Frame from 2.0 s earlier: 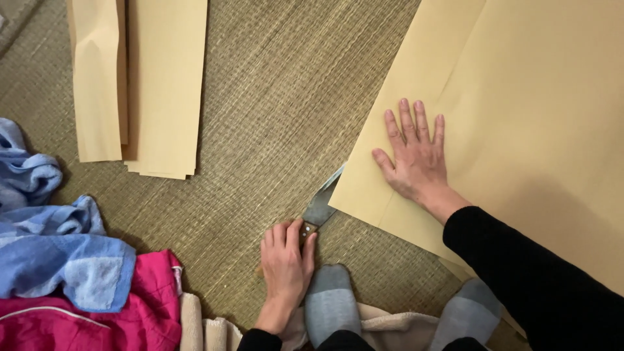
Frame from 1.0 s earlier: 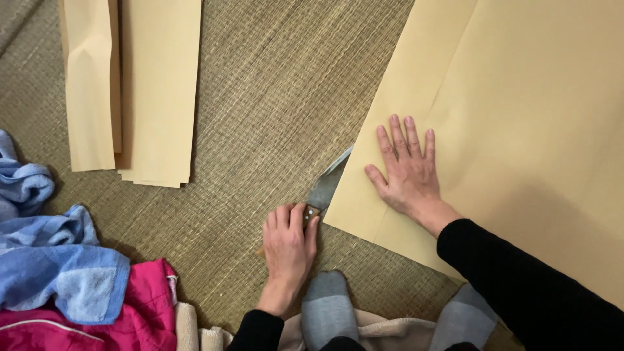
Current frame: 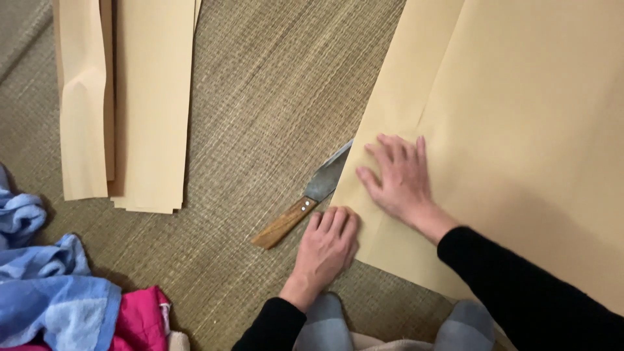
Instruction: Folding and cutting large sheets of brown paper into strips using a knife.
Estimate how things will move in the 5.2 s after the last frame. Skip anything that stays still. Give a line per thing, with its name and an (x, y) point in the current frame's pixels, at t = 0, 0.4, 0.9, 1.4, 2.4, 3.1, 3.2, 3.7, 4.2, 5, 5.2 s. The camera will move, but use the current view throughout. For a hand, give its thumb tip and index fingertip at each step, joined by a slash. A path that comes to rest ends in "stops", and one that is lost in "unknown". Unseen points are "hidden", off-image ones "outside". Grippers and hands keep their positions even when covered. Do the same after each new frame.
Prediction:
wooden-handled knife: (318, 190) (318, 190) (313, 192) (315, 191) (325, 142) (337, 108) (339, 102) (344, 85) (344, 85) (347, 87) (349, 81)
left hand: (353, 233)/(354, 213) (352, 226)/(351, 205) (305, 212)/(291, 195) (310, 213)/(295, 196) (319, 166)/(308, 150) (330, 132)/(319, 118) (333, 127)/(321, 112) (376, 131)/(380, 113) (376, 126)/(377, 104) (339, 106)/(328, 87) (342, 100)/(331, 81)
right hand: (359, 171)/(367, 145) (373, 92)/(381, 56) (372, 89)/(382, 52) (377, 87)/(388, 49) (381, 86)/(399, 47) (383, 83)/(405, 42) (383, 83)/(404, 43) (400, 54)/(411, 36) outside outside outside

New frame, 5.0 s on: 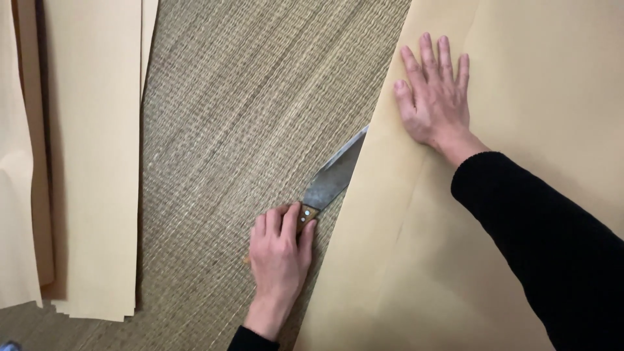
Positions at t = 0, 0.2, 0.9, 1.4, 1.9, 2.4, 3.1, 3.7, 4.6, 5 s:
wooden-handled knife: (319, 195) (321, 188) (335, 148) (345, 117) (350, 112) (362, 80) (377, 30) outside outside (296, 136)
left hand: (311, 222)/(296, 203) (314, 214)/(300, 195) (329, 174)/(315, 156) (340, 146)/(326, 129) (346, 143)/(331, 123) (358, 110)/(343, 93) (368, 69)/(353, 52) (380, 31)/(362, 19) (370, 26)/(351, 21) (297, 170)/(278, 158)
right hand: (399, 83)/(408, 47) (402, 81)/(411, 42) (406, 76)/(427, 30) (405, 74)/(425, 26) (405, 72)/(428, 22) (406, 71)/(430, 19) (403, 67)/(429, 18) (401, 66)/(431, 15) (402, 69)/(427, 21) (393, 77)/(408, 84)

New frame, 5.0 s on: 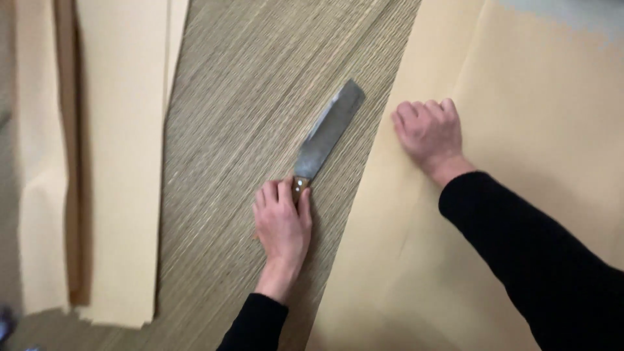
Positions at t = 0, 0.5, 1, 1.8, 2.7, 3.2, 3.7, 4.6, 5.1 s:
wooden-handled knife: (310, 161) (313, 189) stops
large brown paper sheet: (497, 171) (497, 171) (497, 171) (497, 171) (497, 171) (497, 171) (472, 183) (450, 174) (452, 188)
brown paper strip: (395, 175) (395, 175) (380, 163) (226, 223) (162, 217) (158, 166) (148, 251) stops
left hand: (310, 191)/(293, 181) (354, 325)/(315, 289) (294, 326)/(292, 307) outside outside (137, 279)/(111, 279) (406, 338)/(376, 269) (381, 315)/(388, 289) (355, 326)/(368, 290)
right hand: (394, 112)/(406, 118) (403, 171)/(411, 126) (403, 254)/(412, 226) (192, 175)/(184, 123) (194, 294)/(202, 262) (353, 279)/(342, 259) (423, 292)/(426, 250) (392, 263)/(399, 257) (397, 264)/(408, 260)

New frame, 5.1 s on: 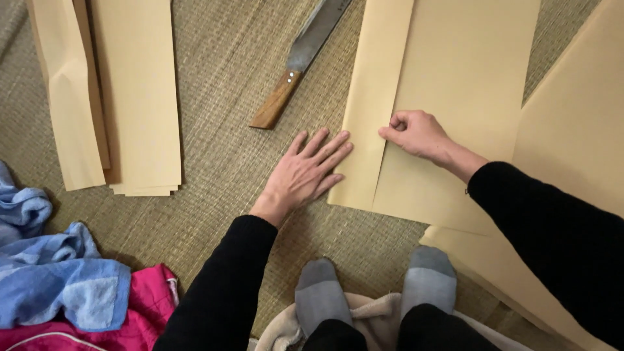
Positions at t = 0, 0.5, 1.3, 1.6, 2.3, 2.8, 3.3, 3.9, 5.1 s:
large brown paper sheet: (439, 98) (430, 108) (438, 116) (438, 119) (437, 113) (439, 103) (437, 100) (435, 89) (427, 105)
left hand: (341, 176)/(350, 143) (344, 179)/(355, 145) (341, 186)/(354, 153) (341, 186)/(354, 153) (343, 187)/(351, 153) (340, 195)/(346, 164) (338, 196)/(346, 165) (336, 197)/(345, 166) (337, 189)/(344, 162)
right hand: (380, 136)/(391, 135) (387, 139)/(396, 140) (392, 136)/(401, 138) (393, 136)/(401, 138) (391, 135)/(399, 138) (352, 168)/(343, 153) (353, 152)/(340, 135) (351, 147)/(342, 127) (354, 125)/(349, 97)

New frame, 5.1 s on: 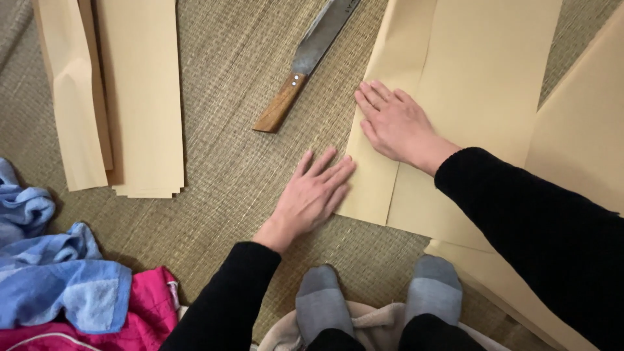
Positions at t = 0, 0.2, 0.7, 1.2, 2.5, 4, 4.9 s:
large brown paper sheet: (451, 109) (452, 110) (454, 110) (455, 109) (452, 63) outside outside
left hand: (346, 190)/(353, 162) (341, 201)/(360, 172) (335, 191)/(352, 166) (331, 224)/(360, 200) (352, 145)/(359, 107) (372, 73)/(375, 39) (369, 72)/(373, 37)
right hand: (363, 123)/(358, 94) (365, 123)/(359, 93) (364, 123)/(359, 96) (364, 120)/(357, 91) (373, 47)/(367, 23) (367, 9)/outside outside

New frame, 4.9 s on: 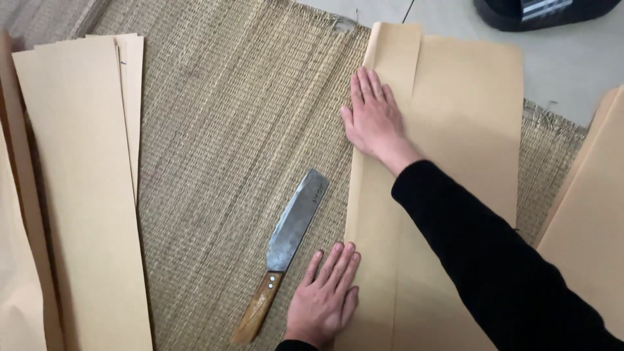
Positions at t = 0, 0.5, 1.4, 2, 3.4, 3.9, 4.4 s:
large brown paper sheet: (434, 200) (435, 198) (434, 200) (432, 197) (440, 239) (445, 256) (446, 266)
left hand: (357, 288)/(355, 251) (358, 289)/(355, 253) (358, 292)/(356, 254) (359, 292)/(356, 254) (363, 289)/(364, 252) outside outside/(348, 347)
right hand: (343, 105)/(356, 74) (345, 105)/(358, 74) (352, 73)/(360, 36) (343, 107)/(355, 76) (362, 332)/(367, 282) (363, 330)/(366, 283) (355, 321)/(345, 285)

